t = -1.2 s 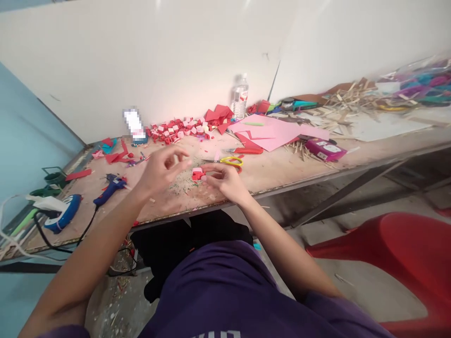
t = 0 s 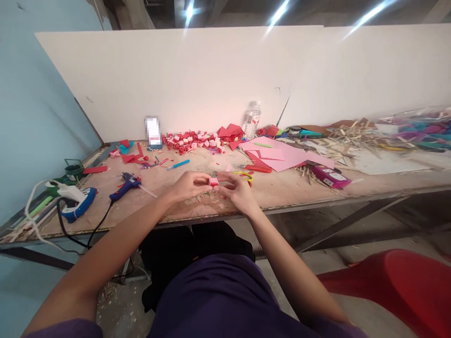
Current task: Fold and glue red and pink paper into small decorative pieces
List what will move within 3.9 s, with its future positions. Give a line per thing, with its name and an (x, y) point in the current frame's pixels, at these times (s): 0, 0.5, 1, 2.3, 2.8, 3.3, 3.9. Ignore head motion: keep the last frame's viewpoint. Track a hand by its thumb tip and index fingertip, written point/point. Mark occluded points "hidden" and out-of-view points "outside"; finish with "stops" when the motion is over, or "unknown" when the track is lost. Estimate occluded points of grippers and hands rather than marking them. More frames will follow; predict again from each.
small red and pink folded paper piece: (214, 183) (213, 185) (211, 182) (201, 186) (200, 182) (202, 175) (202, 175)
blue marker pen: (180, 164) (180, 164) (180, 164) (180, 167) (187, 157) (196, 148) (197, 155)
left hand: (215, 189)/(214, 182) (217, 192)/(216, 186) (214, 189)/(213, 178) (205, 190)/(206, 183) (206, 181)/(204, 177) (189, 162)/(190, 159) (192, 163)/(188, 170)
right hand: (212, 188)/(215, 177) (212, 190)/(214, 185) (214, 187)/(214, 177) (188, 166)/(186, 164) (189, 160)/(190, 157) (192, 148)/(193, 148) (189, 142)/(197, 148)

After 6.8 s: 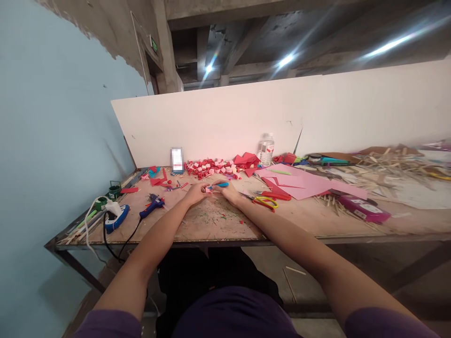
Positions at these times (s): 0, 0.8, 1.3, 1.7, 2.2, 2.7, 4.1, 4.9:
right hand: (210, 187)/(212, 187) (210, 181)/(209, 180) (208, 187)/(211, 187) (211, 180)/(209, 178) (211, 181)/(210, 180) (212, 180)/(211, 179) (210, 180)/(209, 180) (210, 182)/(208, 183)

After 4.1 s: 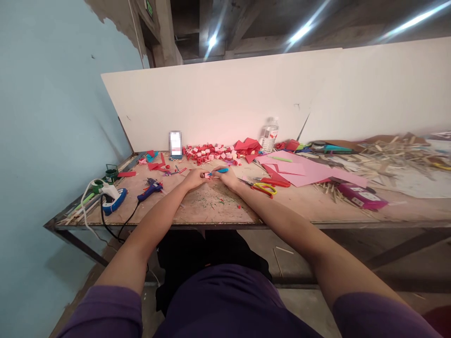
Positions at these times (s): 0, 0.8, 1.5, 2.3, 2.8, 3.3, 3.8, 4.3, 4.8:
right hand: (211, 165)/(210, 165) (210, 167)/(209, 167) (255, 205)/(249, 198) (216, 172)/(215, 175) (209, 168)/(208, 167) (208, 172)/(210, 174) stops

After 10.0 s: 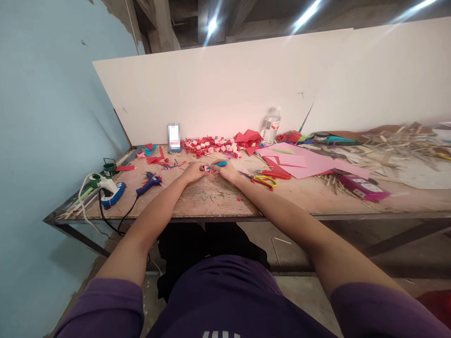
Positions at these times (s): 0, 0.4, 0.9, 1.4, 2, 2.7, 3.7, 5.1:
blue marker pen: (220, 164) (220, 164) (220, 164) (221, 164) (228, 159) (228, 157) (220, 158) (213, 161)
left hand: (209, 173)/(210, 172) (209, 173)/(211, 171) (209, 173)/(210, 171) (209, 173)/(210, 171) (205, 166)/(205, 155) (198, 174)/(199, 173) (207, 167)/(202, 166) (205, 159)/(207, 165)
right hand: (209, 163)/(209, 165) (209, 161)/(209, 159) (209, 160)/(208, 159) (210, 161)/(210, 163) (218, 156)/(220, 159) (215, 156)/(220, 159) (215, 153)/(218, 158) (215, 164)/(219, 164)

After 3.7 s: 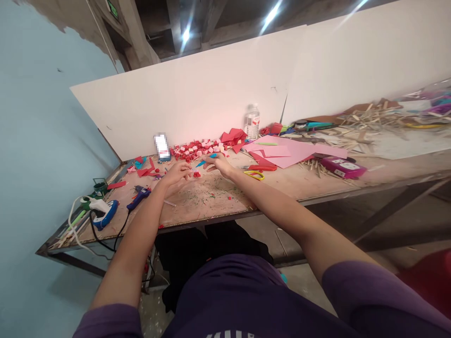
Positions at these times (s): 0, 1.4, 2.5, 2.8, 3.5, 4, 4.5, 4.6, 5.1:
blue marker pen: (206, 161) (199, 165) (187, 170) stops
right hand: (200, 156)/(204, 161) (201, 167)/(205, 166) (204, 164)/(203, 162) (208, 153)/(207, 149) (202, 155)/(203, 150) (226, 137)/(226, 137) (267, 152)/(269, 149) (268, 154)/(270, 149) unknown

